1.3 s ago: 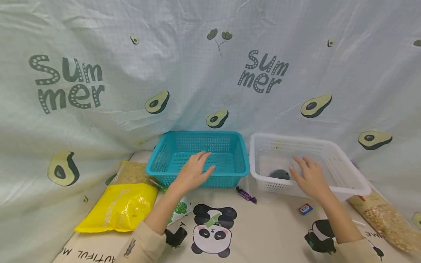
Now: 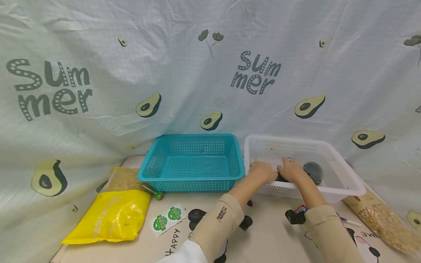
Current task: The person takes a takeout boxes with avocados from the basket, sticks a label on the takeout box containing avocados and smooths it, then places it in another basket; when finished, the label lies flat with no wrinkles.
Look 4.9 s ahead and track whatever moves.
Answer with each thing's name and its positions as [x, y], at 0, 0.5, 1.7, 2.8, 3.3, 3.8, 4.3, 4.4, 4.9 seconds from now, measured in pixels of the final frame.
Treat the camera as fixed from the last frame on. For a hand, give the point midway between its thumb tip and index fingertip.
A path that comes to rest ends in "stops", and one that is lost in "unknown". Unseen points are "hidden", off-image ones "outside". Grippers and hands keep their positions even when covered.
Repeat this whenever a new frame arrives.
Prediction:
clear takeout box with avocado: [277, 169] [278, 161] [216, 216] [212, 222] stops
round green label: [174, 213] [174, 213] [174, 213] [171, 215] [176, 207] [206, 212] [215, 205] [215, 205] [219, 205]
round green label: [160, 223] [160, 223] [160, 223] [161, 230] [164, 228] [192, 232] [197, 211] [196, 210] [185, 209]
white label backing sheet: [167, 218] [167, 218] [167, 218] [165, 224] [169, 218] [196, 221] [202, 209] [201, 209] [190, 208]
left hand: [268, 173] [268, 157] [205, 228] [168, 210] [174, 205] [200, 221] [191, 207] [188, 207] [176, 206]
right hand: [278, 162] [285, 148] [235, 203] [239, 198] [227, 200] [205, 210] [219, 204] [220, 203] [222, 204]

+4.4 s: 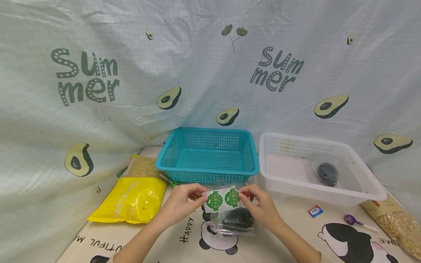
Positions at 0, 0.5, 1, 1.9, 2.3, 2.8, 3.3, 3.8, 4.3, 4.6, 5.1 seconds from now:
clear takeout box with avocado: [234, 213] [234, 213] [234, 213] [234, 213] [234, 213] [234, 213] [234, 213] [235, 210] [226, 191] [205, 149] [192, 156]
round green label: [232, 197] [236, 198] [240, 199] [236, 198] [235, 198] [234, 200] [234, 199] [234, 198] [225, 181] [204, 141] [192, 153]
round green label: [215, 201] [204, 199] [174, 202] [175, 207] stops
white label backing sheet: [222, 199] [211, 198] [181, 199] [181, 203] stops
left hand: [206, 197] [194, 196] [167, 196] [227, 195] [227, 195] [234, 198] [227, 209] [217, 215] [205, 194] [187, 147] [176, 153]
right hand: [237, 196] [240, 197] [244, 198] [239, 197] [239, 197] [235, 199] [239, 207] [247, 209] [239, 194] [214, 153] [198, 160]

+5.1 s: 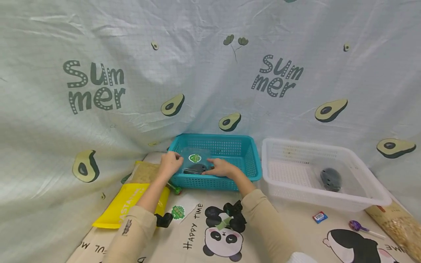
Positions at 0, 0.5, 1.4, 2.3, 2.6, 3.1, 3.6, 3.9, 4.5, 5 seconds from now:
clear takeout box with avocado: [330, 176] [330, 176] hidden [297, 164] [290, 153] [248, 200] [233, 214] stops
round green label: [178, 213] [178, 213] [178, 213] [178, 213] [178, 213] [178, 213] [178, 213] [178, 213] [181, 212] [220, 211]
white label backing sheet: [184, 209] [184, 209] [184, 209] [184, 209] [184, 209] [184, 209] [184, 209] [184, 209] [186, 206] [226, 203]
left hand: [179, 159] [183, 157] [288, 170] [287, 172] [276, 157] [228, 211] [214, 224] [198, 209] [184, 206] [221, 205]
right hand: [201, 165] [218, 161] unknown

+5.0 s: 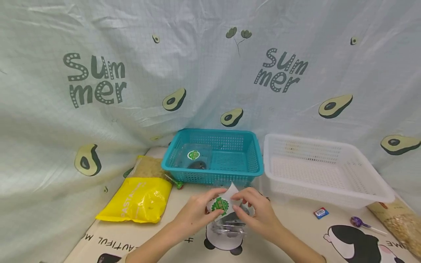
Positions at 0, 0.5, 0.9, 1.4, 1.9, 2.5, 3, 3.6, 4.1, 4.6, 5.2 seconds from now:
clear takeout box with avocado: [230, 218] [230, 218] [230, 218] [230, 218] [230, 218] [230, 218] [230, 218] [230, 218] [230, 218] [230, 218] [232, 209]
round green label: [220, 206] [229, 201] [229, 204] [236, 198] [239, 200] [236, 199] [235, 196] [233, 199] stops
white label backing sheet: [226, 199] [228, 193] [228, 195] [210, 194] [187, 204] stops
left hand: [221, 200] [220, 195] [215, 201] [195, 195] [168, 203] [217, 196] [225, 193] [224, 195] [230, 210] [224, 209] [221, 218]
right hand: [232, 204] [234, 201] [234, 202] [241, 200] [243, 201] [240, 201] [238, 198] [235, 196] [233, 205] [241, 205] [244, 215]

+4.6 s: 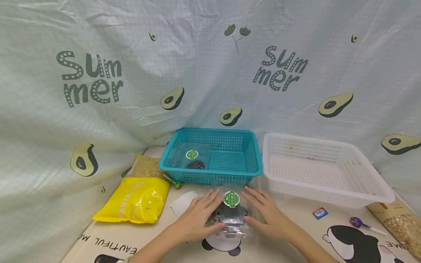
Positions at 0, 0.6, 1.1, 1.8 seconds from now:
clear takeout box with avocado: [231, 210] [230, 211] [229, 181] [228, 155]
round green label: [232, 199] [231, 202] [230, 172] [226, 147]
left hand: [222, 210] [219, 219] [218, 187] [219, 148]
right hand: [240, 206] [242, 216] [243, 188] [236, 147]

